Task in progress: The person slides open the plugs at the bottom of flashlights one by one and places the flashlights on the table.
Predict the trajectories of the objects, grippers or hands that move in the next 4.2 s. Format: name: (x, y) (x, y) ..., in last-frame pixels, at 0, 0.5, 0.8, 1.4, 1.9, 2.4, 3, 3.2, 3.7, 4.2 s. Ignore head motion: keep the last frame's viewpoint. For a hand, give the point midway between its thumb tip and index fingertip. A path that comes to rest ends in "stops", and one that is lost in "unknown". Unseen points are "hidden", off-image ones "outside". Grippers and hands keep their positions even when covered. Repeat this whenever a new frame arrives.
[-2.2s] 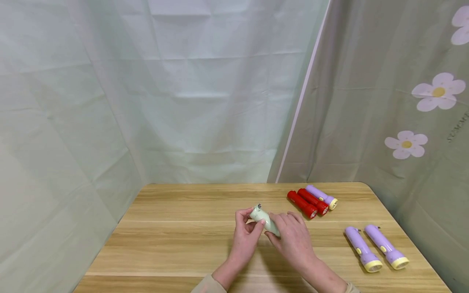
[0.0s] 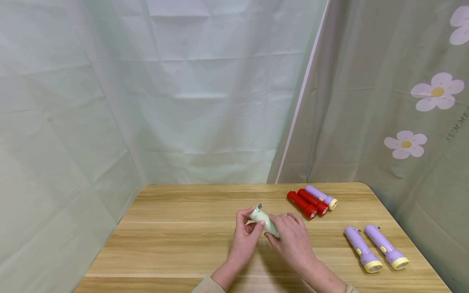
pale green flashlight: (271, 226) (271, 226) (271, 227) (271, 227) (272, 227) (274, 227) (277, 229) (278, 229) (285, 230) (295, 230)
left hand: (252, 216) (252, 216) (252, 216) (252, 216) (253, 216) (256, 216) (262, 217) (262, 216) (268, 217) (275, 221)
right hand: (260, 227) (260, 227) (260, 227) (260, 227) (260, 227) (263, 227) (267, 229) (269, 230) (275, 232) (286, 232)

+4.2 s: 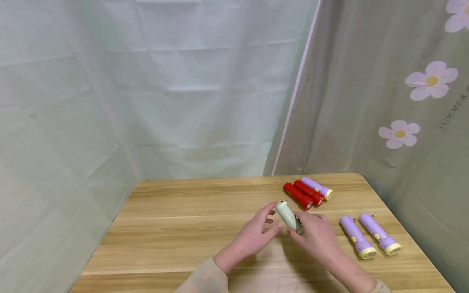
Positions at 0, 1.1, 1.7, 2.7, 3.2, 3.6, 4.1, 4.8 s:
pale green flashlight: (292, 222) (325, 228) (330, 234) stops
left hand: (272, 213) (285, 242) (288, 248) unknown
right hand: (283, 224) (318, 233) (324, 238) (323, 236) (322, 235) (325, 224) (329, 210) (323, 191)

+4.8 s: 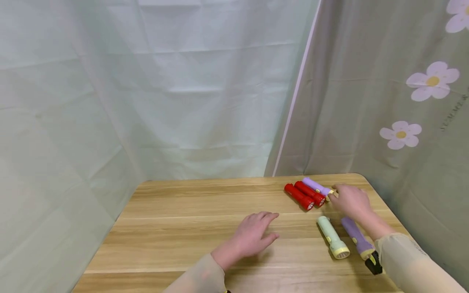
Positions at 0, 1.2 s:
right hand: (324, 192) (311, 186)

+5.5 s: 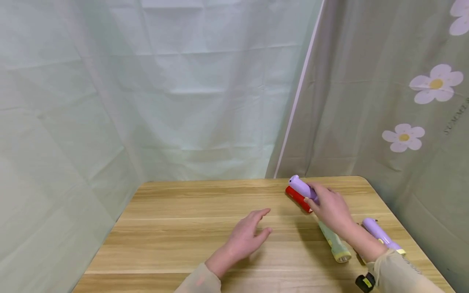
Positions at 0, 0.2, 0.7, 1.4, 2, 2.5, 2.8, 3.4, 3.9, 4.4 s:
purple flashlight: (310, 194) (304, 198) (295, 209) (285, 213) (277, 214) (276, 215) (275, 216) stops
left hand: (263, 219) (260, 218) (251, 214) (251, 207) (253, 203) (254, 204) (254, 206) (252, 207) stops
right hand: (299, 193) (293, 198) (282, 208) (272, 214) (266, 214) (264, 214) stops

